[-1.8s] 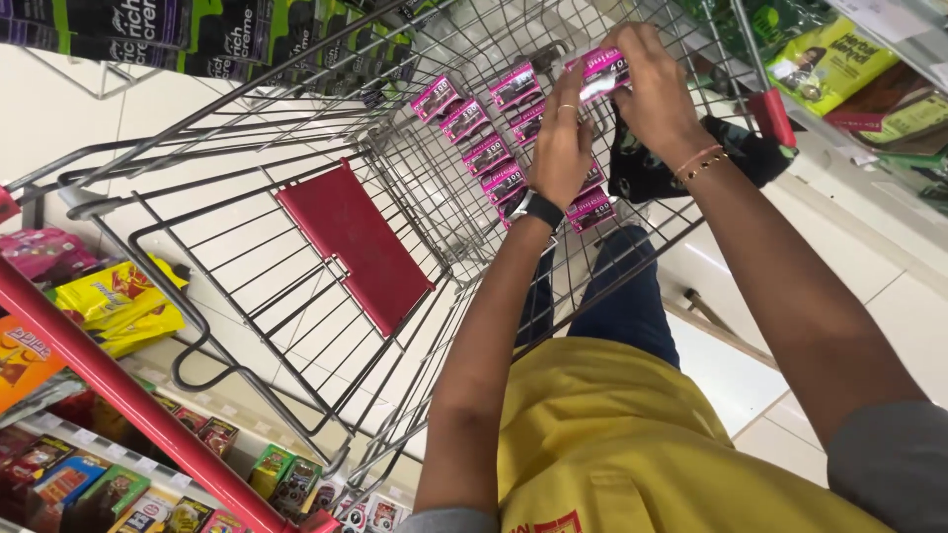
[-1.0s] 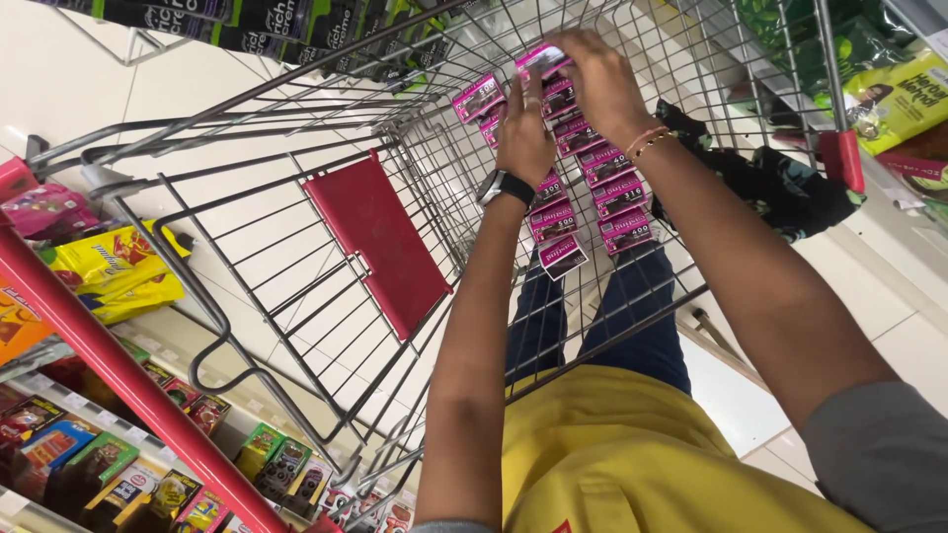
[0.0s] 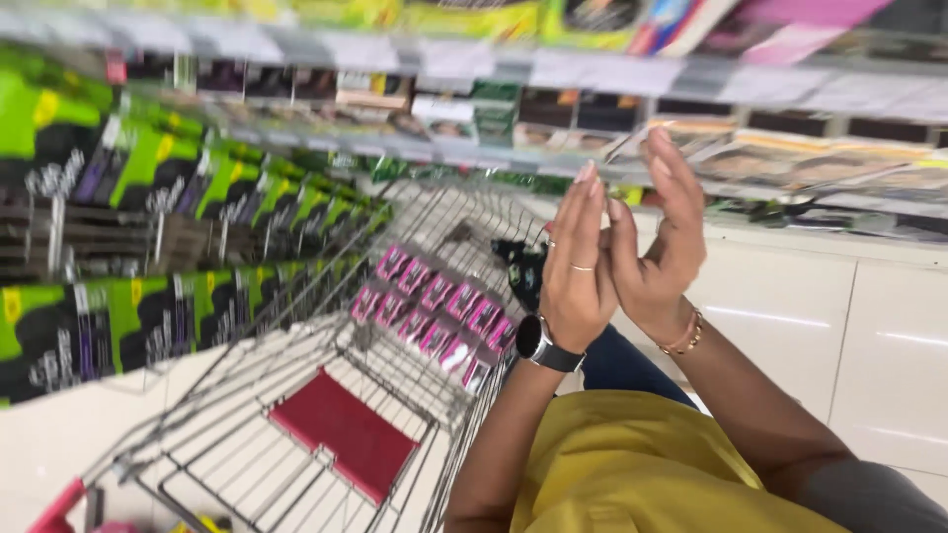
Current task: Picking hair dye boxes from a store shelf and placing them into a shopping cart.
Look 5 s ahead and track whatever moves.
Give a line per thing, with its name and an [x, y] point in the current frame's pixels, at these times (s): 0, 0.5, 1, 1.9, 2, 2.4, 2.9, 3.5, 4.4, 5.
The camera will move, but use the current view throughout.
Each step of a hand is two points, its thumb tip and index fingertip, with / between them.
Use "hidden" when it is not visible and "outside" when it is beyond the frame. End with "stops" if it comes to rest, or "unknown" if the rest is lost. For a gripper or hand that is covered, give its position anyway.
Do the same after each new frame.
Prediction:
white-topped Casting hair dye box: hidden hidden outside outside outside outside outside [478, 325] [423, 242] [410, 231]
left hand: [603, 230]/[593, 181] outside outside outside outside outside [853, 278]/[876, 222] [480, 347]/[429, 327] [432, 262]/[414, 234] [472, 235]/[444, 205]
right hand: [620, 202]/[647, 161] outside outside outside outside outside [887, 255]/outside [498, 328]/[472, 295] [448, 243]/[417, 220] [475, 229]/[458, 187]

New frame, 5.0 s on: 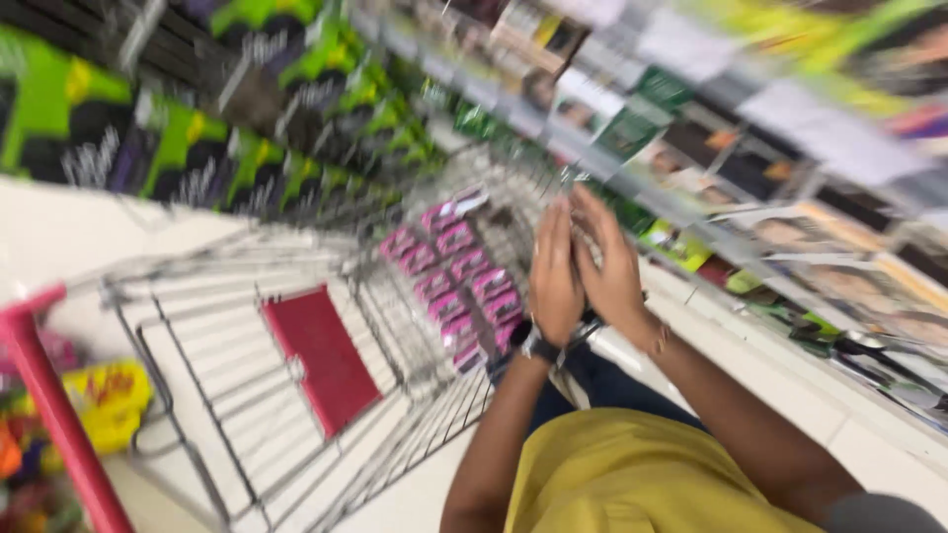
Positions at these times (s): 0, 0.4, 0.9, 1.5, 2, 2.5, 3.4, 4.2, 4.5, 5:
pink Casting hair dye box (shade 500): hidden hidden hidden hidden outside outside outside outside outside [576, 335]
left hand: [571, 243]/[561, 202] outside outside outside outside outside outside unknown
right hand: [576, 237]/[581, 191] outside outside outside outside outside outside outside outside [586, 383]/[580, 314]

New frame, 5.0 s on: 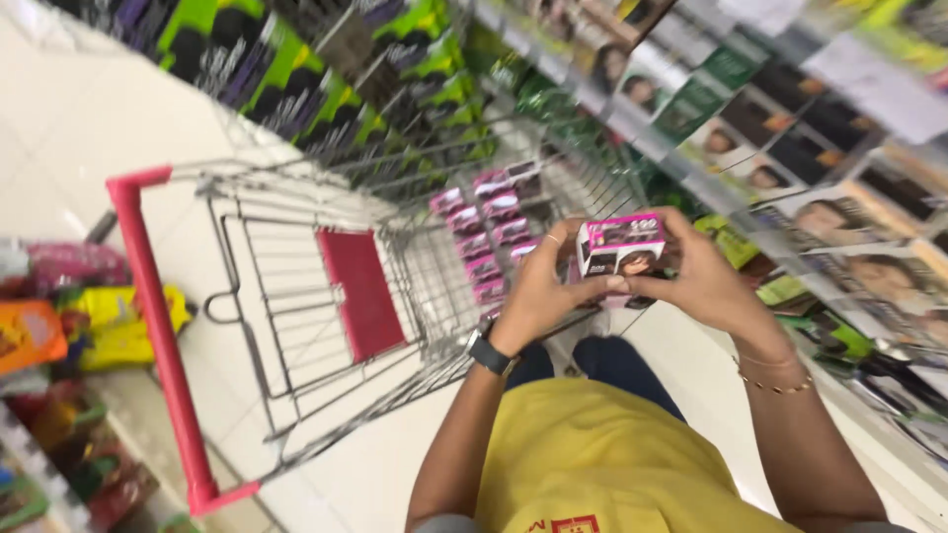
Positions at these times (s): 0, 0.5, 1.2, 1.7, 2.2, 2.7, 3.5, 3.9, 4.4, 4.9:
pink Casting hair dye box (shade 500): [619, 255] [579, 226] [535, 191] [543, 182] stops
pink Casting hair dye box (shade 316): hidden hidden hidden hidden hidden hidden outside outside outside [609, 237]
left hand: [613, 285]/[593, 223] [557, 238]/[550, 197] [537, 216]/[533, 193] [562, 189]/[561, 157] outside outside outside outside outside [605, 263]/[576, 200]
right hand: [625, 285]/[632, 223] [569, 231]/[571, 194] [547, 193]/[545, 163] [571, 181]/[577, 151] outside outside outside outside outside [608, 263]/[621, 196]

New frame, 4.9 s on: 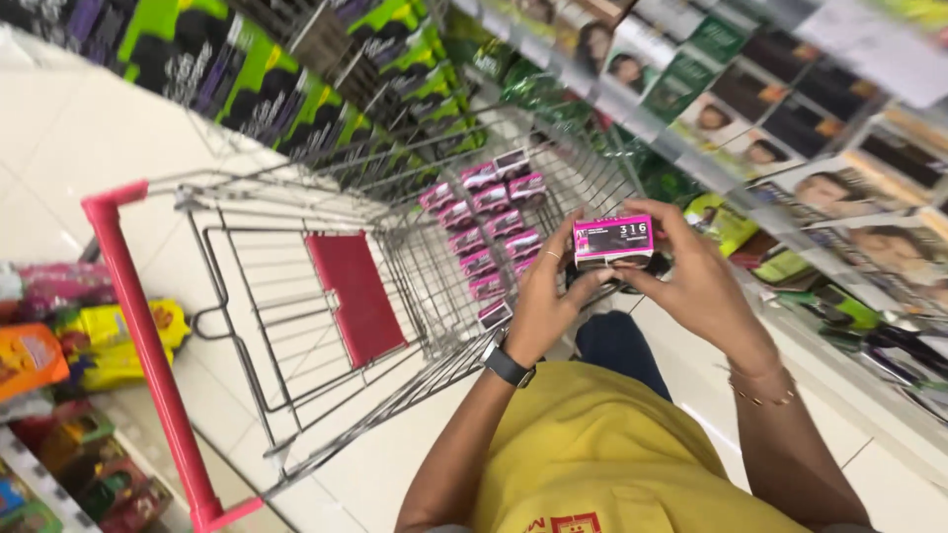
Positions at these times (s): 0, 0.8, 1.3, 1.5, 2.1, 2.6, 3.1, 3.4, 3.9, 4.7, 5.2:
pink Casting hair dye box (shade 316): [613, 246] [558, 216] [543, 215] [567, 207] stops
pink Casting hair dye box (shade 500): outside outside outside outside outside outside outside outside outside [598, 155] [583, 153]
left hand: [610, 276]/[580, 210] [559, 244]/[535, 207] [548, 248]/[527, 209] [559, 238]/[542, 200] outside outside outside outside outside [587, 182]/[588, 153] [586, 204]/[588, 163]
right hand: [614, 277]/[628, 207] [568, 221]/[556, 194] [554, 219]/[557, 185] [562, 207]/[580, 175] outside outside outside outside outside [614, 162]/[599, 136] [599, 160]/[589, 136]

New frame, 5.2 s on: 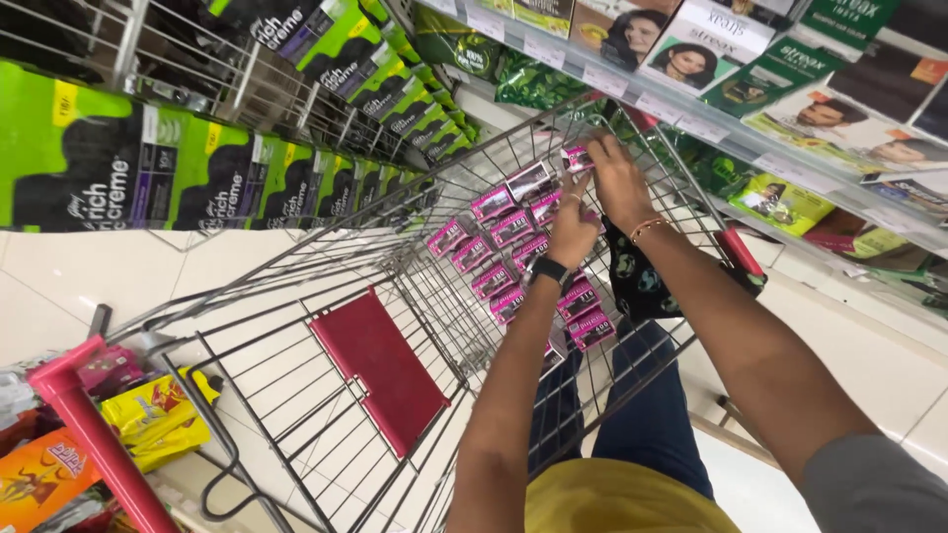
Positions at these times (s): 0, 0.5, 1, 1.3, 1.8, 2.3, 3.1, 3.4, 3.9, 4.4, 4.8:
pink Casting hair dye box (shade 500): [579, 160] [565, 159] [574, 138] stops
pink Casting hair dye box (shade 300): hidden hidden hidden hidden hidden hidden hidden outside [689, 283] [585, 179] [576, 173]
left hand: [594, 219]/[588, 170] [598, 200]/[577, 146] [599, 183]/[570, 159] [689, 232]/[653, 177] outside unknown
right hand: [602, 169]/[584, 144] [586, 185]/[566, 141] [584, 148]/[606, 125] [663, 199]/[676, 162] unknown

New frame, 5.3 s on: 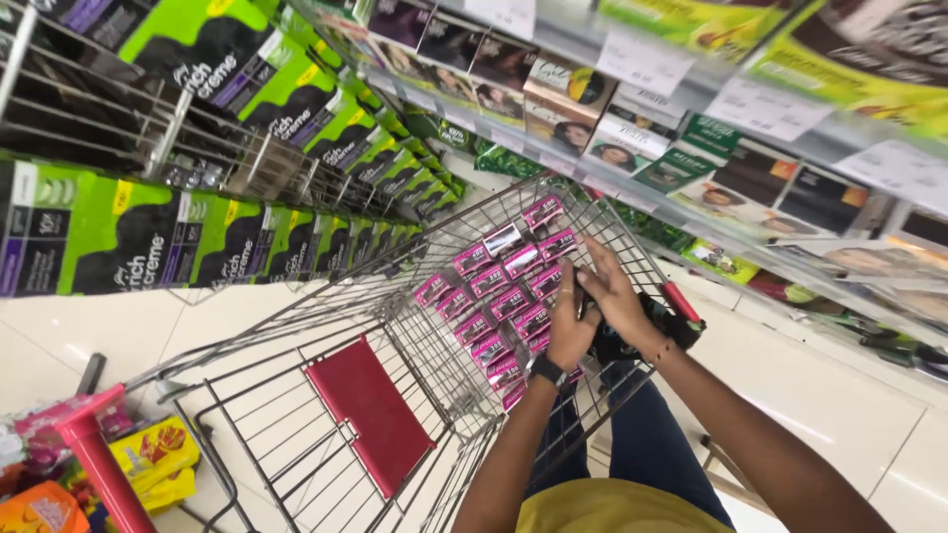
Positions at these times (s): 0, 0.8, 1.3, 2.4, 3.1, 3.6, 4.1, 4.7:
pink Casting hair dye box (shade 300): hidden hidden hidden hidden [649, 336] [588, 286] [636, 292] [636, 292]
left hand: [596, 306]/[565, 257] outside outside outside [617, 338]/[599, 298] [582, 325]/[560, 279] [646, 306]/[634, 268] outside
right hand: [581, 275]/[585, 241] outside outside outside [641, 334]/[650, 300] [609, 295]/[593, 265] [652, 304]/[662, 271] outside

